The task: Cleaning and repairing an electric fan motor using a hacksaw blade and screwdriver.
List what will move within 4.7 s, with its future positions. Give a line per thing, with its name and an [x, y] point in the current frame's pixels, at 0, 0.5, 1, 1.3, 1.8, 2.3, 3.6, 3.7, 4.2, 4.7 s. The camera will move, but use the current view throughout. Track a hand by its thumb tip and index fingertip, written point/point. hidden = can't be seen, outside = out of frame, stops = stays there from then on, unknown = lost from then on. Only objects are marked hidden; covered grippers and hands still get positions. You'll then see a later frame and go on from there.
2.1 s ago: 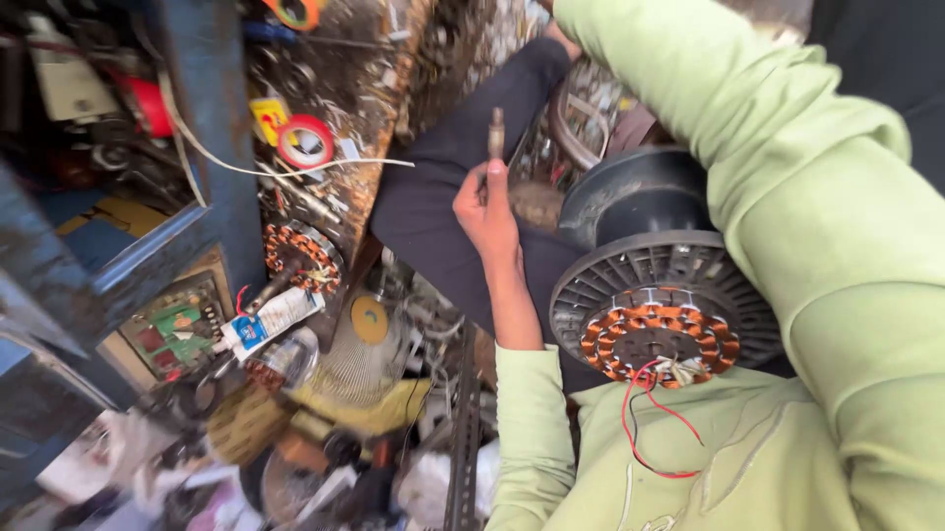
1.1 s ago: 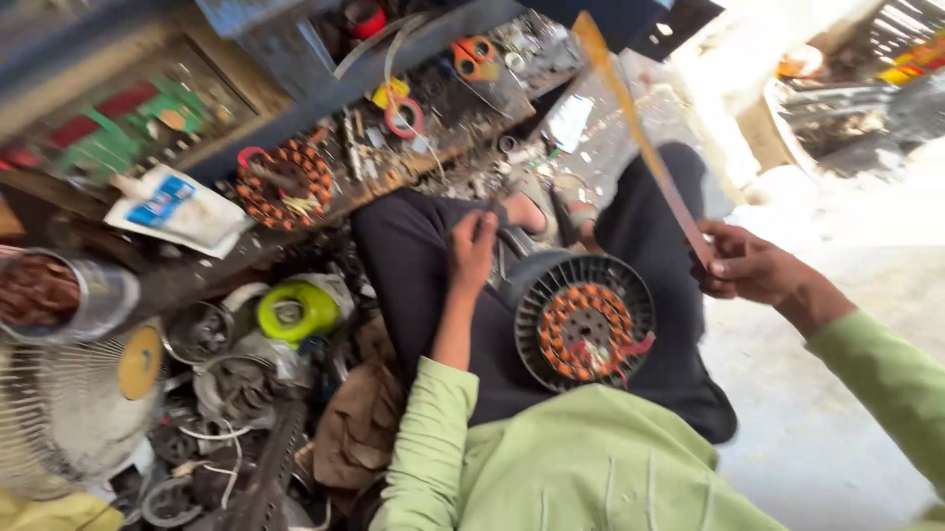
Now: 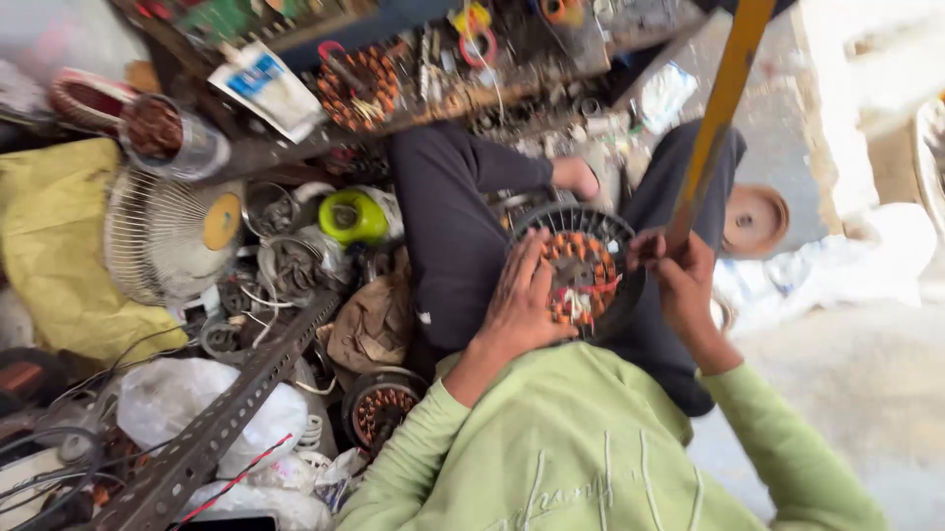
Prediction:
yellow hacksaw blade: [723, 106] [775, 121] [715, 113] [753, 131] [625, 192] [571, 210] [602, 228] [643, 274] [656, 259] [669, 244]
short metal shaft: hidden hidden hidden outside [571, 240] [567, 251] [559, 248] stops
copper-wound stator with red wires: [573, 277] [442, 166] outside outside hidden hidden hidden hidden hidden hidden
left hand: [576, 332]/[554, 268] [483, 224]/[409, 119] outside outside [566, 258]/[553, 242] [566, 262]/[557, 254] [545, 264]/[549, 258] stops
right hand: [654, 268]/[659, 254] [673, 254]/[681, 246] [706, 237]/[673, 257] [693, 251]/[688, 222] [665, 280]/[668, 235] [630, 291]/[616, 236] [629, 293]/[607, 235] [632, 279]/[614, 240] [638, 286]/[669, 253] [639, 289]/[628, 242]

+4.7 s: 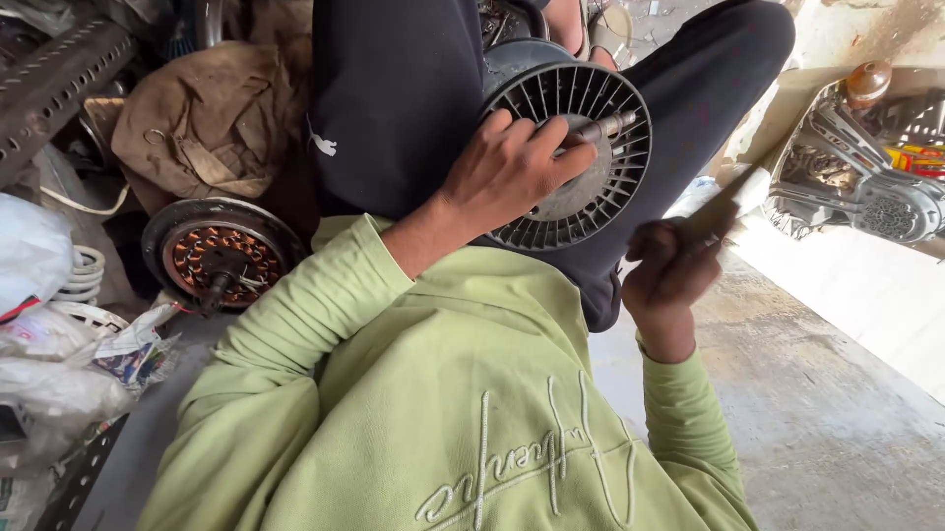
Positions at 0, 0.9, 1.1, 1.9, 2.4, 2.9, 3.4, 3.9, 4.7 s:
yellow hacksaw blade: [734, 192] [619, 91] [620, 87] [623, 74] [632, 72] [635, 59] [628, 60] [635, 71] [644, 79]
right hand: [653, 221]/[691, 168] [624, 217]/[639, 156] [670, 215]/[657, 207] [630, 218]/[653, 149] [633, 201]/[657, 148] [655, 216]/[637, 211] [627, 193]/[666, 126] [613, 208]/[639, 141] [622, 205]/[623, 157]

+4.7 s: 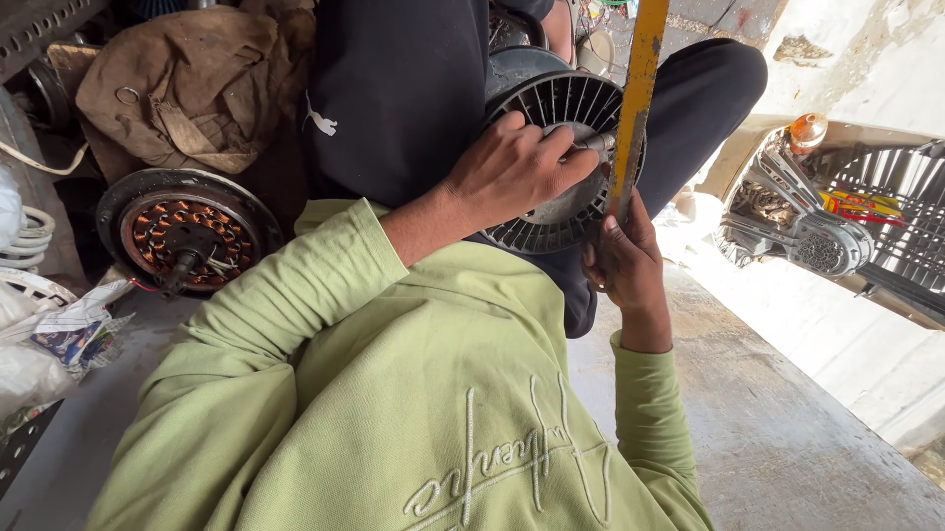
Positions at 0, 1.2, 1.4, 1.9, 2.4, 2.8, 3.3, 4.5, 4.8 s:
yellow hacksaw blade: [636, 100] [643, 127] [654, 114] [676, 96] [669, 95] [671, 110] [709, 232] [723, 122] [738, 138]
short metal shaft: [588, 146] [598, 146] [601, 147] [606, 161] [601, 171] [594, 177] [602, 174] [620, 286] [620, 286]
left hand: [568, 153]/[575, 152] [563, 152]/[566, 155] [562, 151]/[564, 156] [558, 155]/[566, 156] [576, 181]/[580, 157] [575, 192]/[588, 153] [579, 184]/[577, 167] [636, 216]/[633, 211] [649, 235]/[628, 227]
right hand: [609, 216]/[610, 172] [616, 213]/[623, 170] [612, 213]/[641, 172] [630, 215]/[680, 178] [644, 217]/[694, 183] [645, 221]/[696, 182] [768, 313]/[763, 267] [743, 217]/[766, 190] [661, 218]/[656, 205]

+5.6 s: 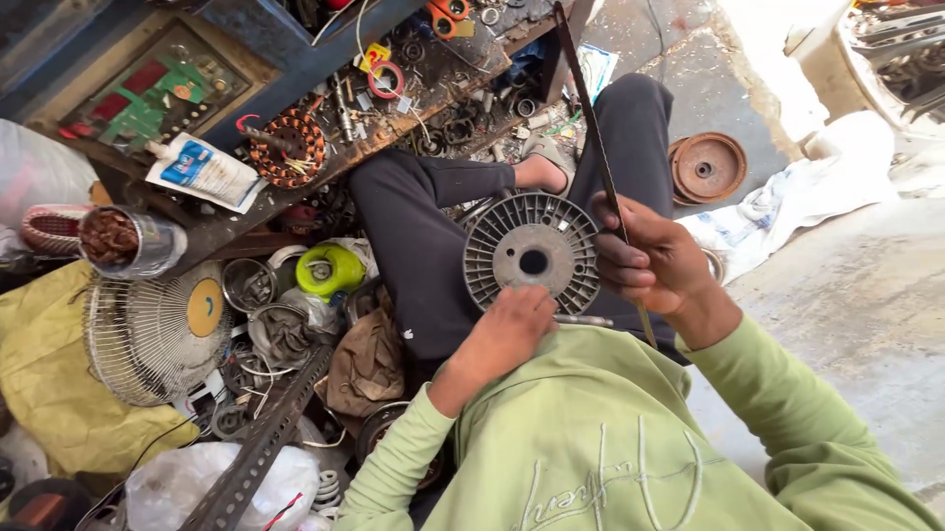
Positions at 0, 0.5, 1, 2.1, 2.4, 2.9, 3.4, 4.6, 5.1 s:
yellow hacksaw blade: [602, 162] [607, 150] [540, 179] [538, 198] [541, 209] [521, 213] [531, 208] [529, 225] [525, 228]
short metal shaft: [576, 320] [524, 238] [520, 250] [522, 242] [516, 241] [512, 245] stops
left hand: [556, 330]/[550, 315] [509, 255]/[501, 251] [525, 257]/[504, 249] [525, 255]/[503, 255] [513, 253]/[504, 252] [509, 253]/[499, 259] [518, 256]/[502, 255] [500, 258]/[495, 264] [517, 256]/[497, 263]
right hand: [628, 211]/[617, 223] [621, 206]/[622, 228] [561, 253]/[540, 243] [573, 248]/[557, 212] [572, 252]/[552, 211] [560, 256]/[538, 219] [559, 256]/[548, 213] [560, 253]/[547, 222] [562, 260]/[535, 224]

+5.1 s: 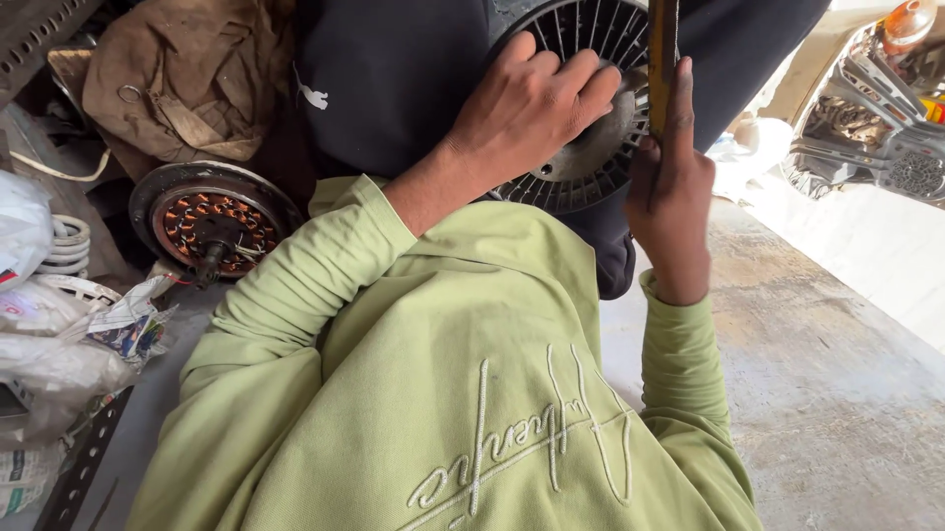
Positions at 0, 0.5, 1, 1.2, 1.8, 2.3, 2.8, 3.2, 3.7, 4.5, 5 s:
yellow hacksaw blade: [661, 62] [669, 53] [742, 74] [676, 58] [674, 58] [720, 75] [725, 59] [668, 33] [667, 7] [689, 18] [669, 22]
left hand: [611, 94]/[582, 85] [608, 93]/[583, 82] [582, 82]/[607, 77] [586, 87]/[589, 93] [587, 86]/[587, 96] [606, 89]/[599, 78] [600, 85]/[597, 78] [588, 82]/[602, 77] [590, 97]/[588, 105] [591, 86]/[599, 83] [591, 90]/[602, 86]
right hand: [658, 142]/[698, 71] [650, 143]/[695, 69] [647, 119]/[690, 55] [654, 115]/[700, 47] [660, 124]/[704, 60] [670, 121]/[693, 60] [673, 109]/[722, 35] [653, 134]/[674, 60] [651, 146]/[670, 85] [688, 114]/[685, 102] [658, 99]/[663, 95]

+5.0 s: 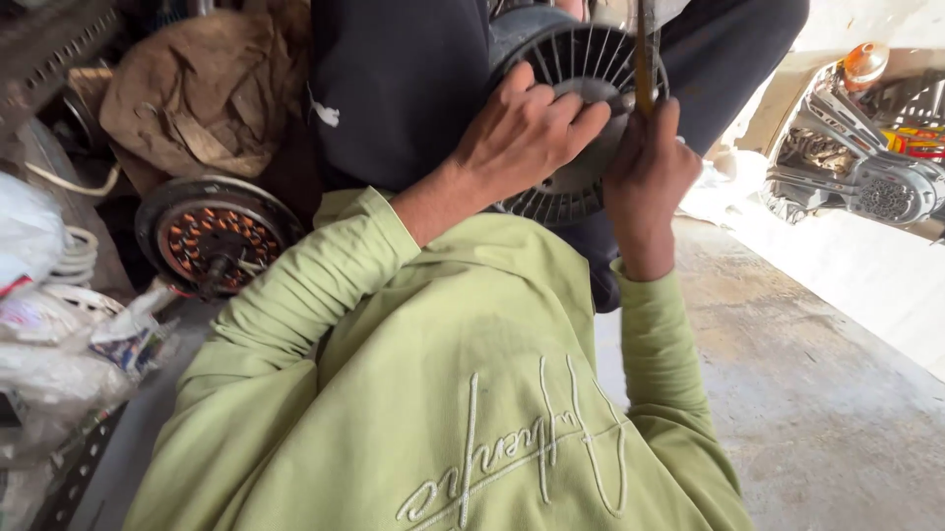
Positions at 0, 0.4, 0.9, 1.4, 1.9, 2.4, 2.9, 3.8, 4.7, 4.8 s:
yellow hacksaw blade: [645, 56] [831, 73] [759, 66] [703, 61] [657, 56] [643, 53] [641, 41] [637, 21] [634, 28] hidden
short metal shaft: [617, 105] [618, 103] [625, 108] [619, 106] [616, 106] [611, 105] [613, 112] [607, 129] [606, 122] [613, 126]
left hand: [576, 114]/[585, 110] [588, 115]/[576, 115] [586, 116]/[583, 116] [600, 127]/[579, 121] [600, 132]/[579, 118] [575, 115]/[576, 122] [580, 121]/[576, 129] [572, 141]/[566, 145] [572, 140]/[575, 144] [571, 139]/[574, 142]
right hand: [637, 124]/[642, 120] [681, 148]/[679, 132] [638, 134]/[652, 108] [663, 136]/[692, 116] [661, 140]/[662, 132] [635, 135]/[648, 116] [652, 123]/[653, 110] [642, 150]/[649, 139] [655, 146]/[662, 136] [641, 138]/[650, 128]

